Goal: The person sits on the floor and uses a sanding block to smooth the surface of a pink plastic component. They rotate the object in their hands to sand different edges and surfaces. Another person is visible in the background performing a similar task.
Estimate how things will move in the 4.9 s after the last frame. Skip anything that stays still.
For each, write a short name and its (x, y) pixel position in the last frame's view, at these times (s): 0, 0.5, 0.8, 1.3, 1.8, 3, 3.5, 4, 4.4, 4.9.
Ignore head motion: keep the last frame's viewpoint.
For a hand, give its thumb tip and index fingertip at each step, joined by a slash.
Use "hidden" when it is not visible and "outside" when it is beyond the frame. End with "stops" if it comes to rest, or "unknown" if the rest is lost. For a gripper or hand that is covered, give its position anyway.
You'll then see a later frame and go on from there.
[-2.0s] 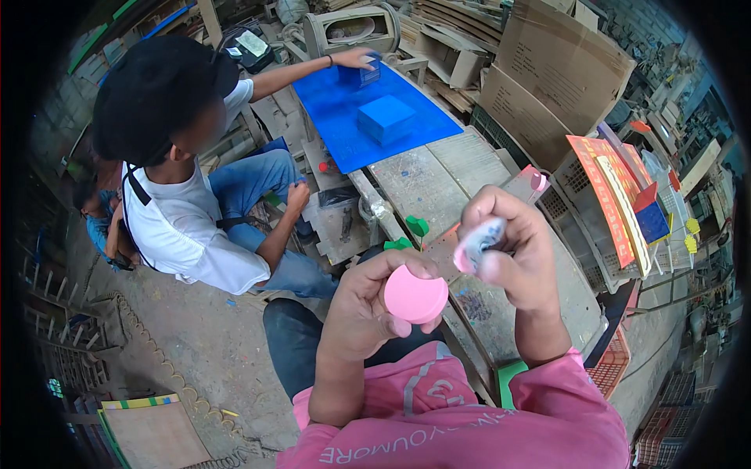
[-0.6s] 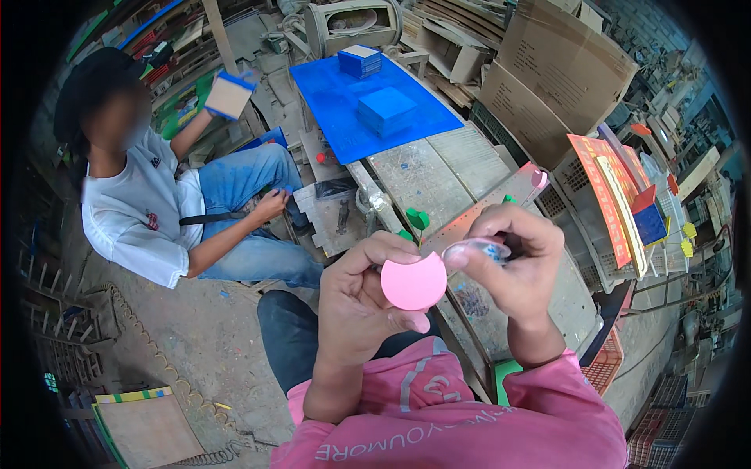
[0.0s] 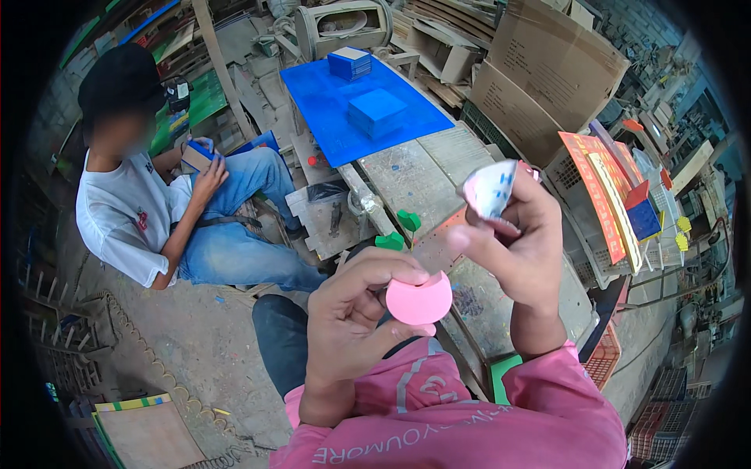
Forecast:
pink crescent-shaped piece: (419, 300) (405, 254) (394, 271) (373, 282) (363, 288) (366, 283) (355, 281) (352, 286) (356, 287) (355, 294)
folded sandpaper with printed backing: (489, 196) (459, 228) (447, 237) (421, 295) (425, 269) (431, 266) (445, 253) (416, 293) (437, 268) (417, 267)
left hand: (431, 330)/(420, 276) (411, 294)/(374, 220) (408, 314)/(382, 232) (387, 322)/(367, 242) (375, 324)/(361, 248) (379, 315)/(360, 242) (374, 310)/(342, 250) (374, 306)/(332, 259) (375, 305)/(336, 259) (368, 319)/(344, 258)
right hand: (445, 249)/(463, 202) (423, 276)/(433, 223) (419, 275)/(437, 234) (394, 307)/(426, 284) (393, 270)/(429, 255) (391, 278)/(429, 261) (405, 255)/(445, 241) (381, 302)/(416, 279) (399, 275)/(440, 256) (383, 268)/(417, 253)

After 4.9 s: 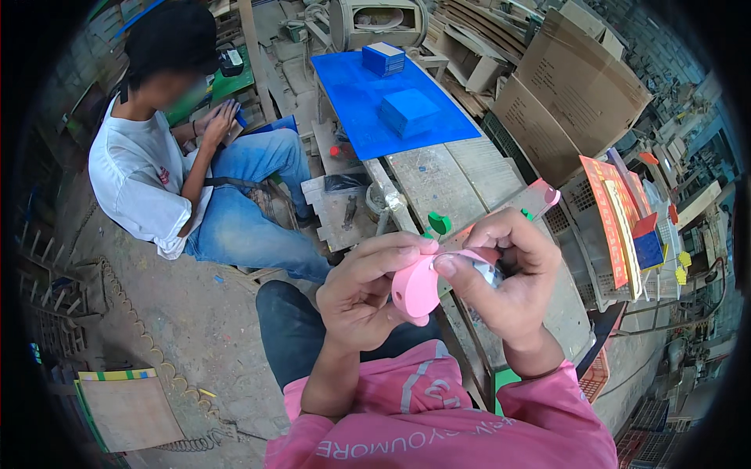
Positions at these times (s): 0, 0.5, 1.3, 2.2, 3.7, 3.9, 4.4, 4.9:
folded sandpaper with printed backing: (475, 266) (462, 292) (475, 265) (475, 258) (465, 283) (466, 267) (464, 269) (460, 286)
left hand: (423, 314)/(410, 250) (422, 314)/(412, 241) (434, 316)/(430, 243) (431, 300)/(422, 249) (417, 315)/(432, 240) (420, 312)/(430, 236) (417, 322)/(424, 238) (417, 317)/(424, 237)
right hand: (442, 264)/(475, 253) (428, 295)/(462, 278) (441, 275)/(473, 259) (444, 254)/(492, 227) (430, 291)/(471, 234) (431, 266)/(478, 222) (426, 269)/(474, 226) (423, 294)/(465, 239)

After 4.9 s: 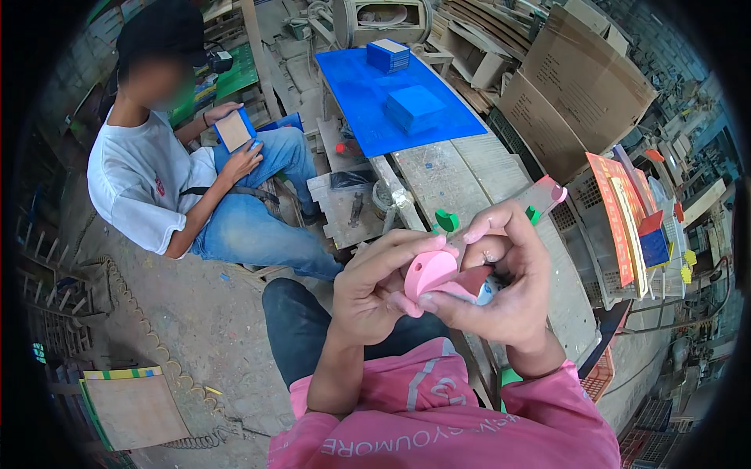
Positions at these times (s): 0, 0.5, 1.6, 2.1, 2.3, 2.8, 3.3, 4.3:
pink crescent-shaped piece: (428, 274) (423, 279) (409, 271) (398, 266) (403, 272) (418, 284) (422, 285) (420, 279)
folded sandpaper with printed backing: (469, 286) (481, 260) (470, 288) (477, 278) (505, 247) (497, 226) (484, 241) (478, 264)
left hand: (426, 317)/(433, 236) (420, 314)/(426, 237) (384, 305)/(419, 231) (376, 303)/(405, 226) (380, 307)/(411, 230) (416, 329)/(412, 250) (422, 322)/(410, 259) (423, 323)/(405, 246)
right hand: (432, 294)/(474, 239) (448, 253)/(495, 220) (434, 292)/(476, 239) (443, 282)/(484, 234) (450, 296)/(510, 216) (426, 291)/(494, 198) (415, 282)/(481, 208) (463, 301)/(467, 266)

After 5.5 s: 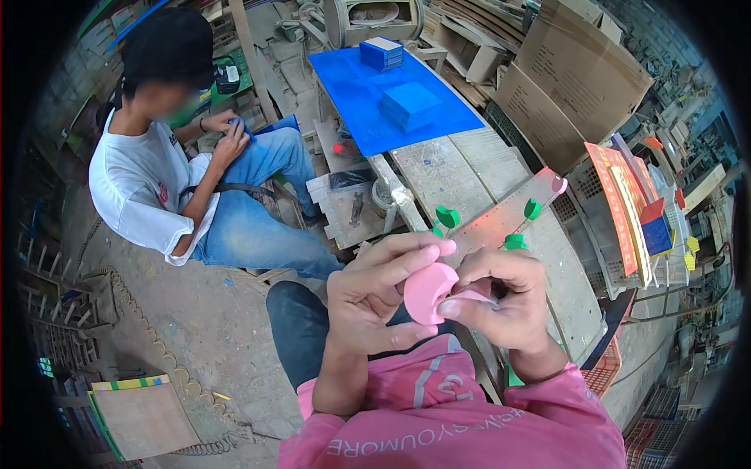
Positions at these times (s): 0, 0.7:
folded sandpaper with printed backing: (471, 295) (465, 313)
left hand: (436, 335)/(430, 247) (425, 349)/(408, 235)
right hand: (441, 306)/(461, 297) (435, 328)/(458, 319)

